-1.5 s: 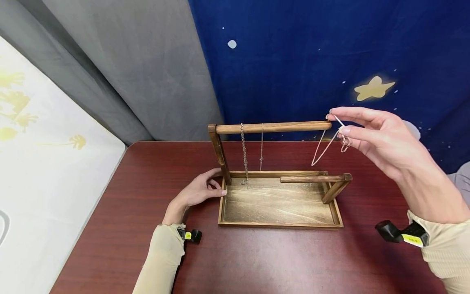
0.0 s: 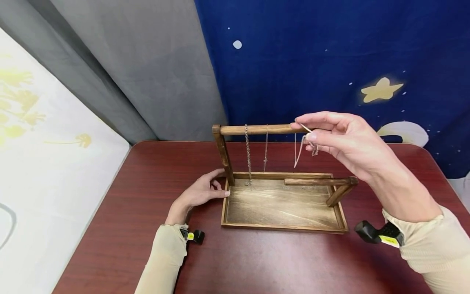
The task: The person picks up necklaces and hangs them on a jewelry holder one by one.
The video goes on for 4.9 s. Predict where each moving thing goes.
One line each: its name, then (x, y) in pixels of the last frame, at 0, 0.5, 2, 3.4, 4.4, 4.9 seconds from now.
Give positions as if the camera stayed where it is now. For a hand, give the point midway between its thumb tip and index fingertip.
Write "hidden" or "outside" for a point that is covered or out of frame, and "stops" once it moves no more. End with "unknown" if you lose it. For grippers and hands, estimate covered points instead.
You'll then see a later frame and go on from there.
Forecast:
bright silver cord necklace: (303, 145) (292, 145) (281, 148) (277, 152) stops
right hand: (299, 130) (288, 132) (288, 146) (298, 156) (307, 161) (308, 170)

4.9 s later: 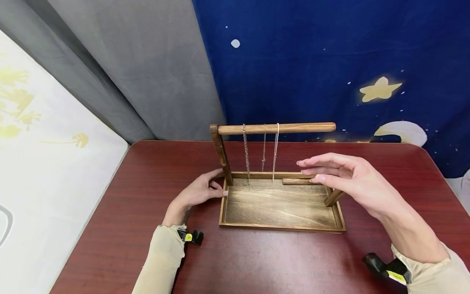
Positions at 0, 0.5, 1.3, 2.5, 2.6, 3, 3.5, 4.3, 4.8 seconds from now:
right hand: (306, 170) (308, 180) (303, 194) (289, 201) (289, 200) (288, 195) stops

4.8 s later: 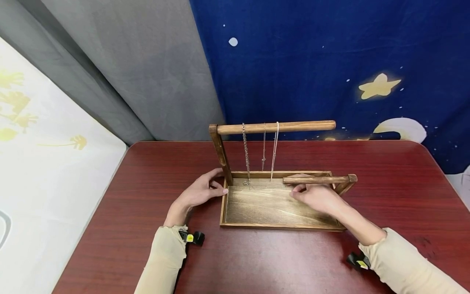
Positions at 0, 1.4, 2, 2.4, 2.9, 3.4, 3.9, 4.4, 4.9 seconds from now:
thin chain necklace with round pendant: (268, 188) (268, 188) (267, 189) (267, 190) (268, 191) (270, 193) (271, 195) (273, 195) (277, 196)
right hand: (291, 195) (284, 194) (283, 194) (281, 197) (295, 197) (285, 199) (281, 198) stops

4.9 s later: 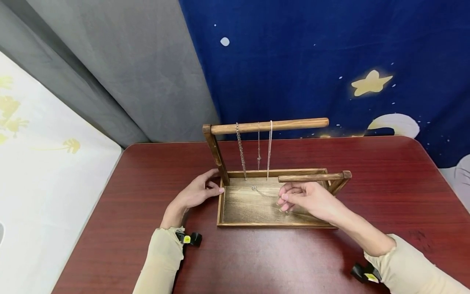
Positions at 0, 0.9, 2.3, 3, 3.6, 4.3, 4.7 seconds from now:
thin chain necklace with round pendant: (272, 195) (275, 201) (290, 202) (302, 198) (317, 199) (335, 200) (344, 200)
right hand: (277, 199) (275, 203) (288, 199) (303, 195) (316, 190) (335, 188) (348, 187)

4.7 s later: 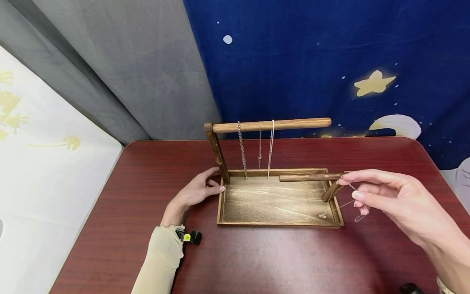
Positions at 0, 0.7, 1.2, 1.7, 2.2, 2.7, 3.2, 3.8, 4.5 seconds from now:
thin chain necklace with round pendant: (345, 201) (359, 191) (363, 181) (360, 173) (357, 164) (351, 153) (342, 145) (331, 138) (322, 136)
right hand: (349, 188) (371, 181) (375, 170) (373, 162) (363, 153) (359, 141) (351, 131) (339, 121) (329, 118)

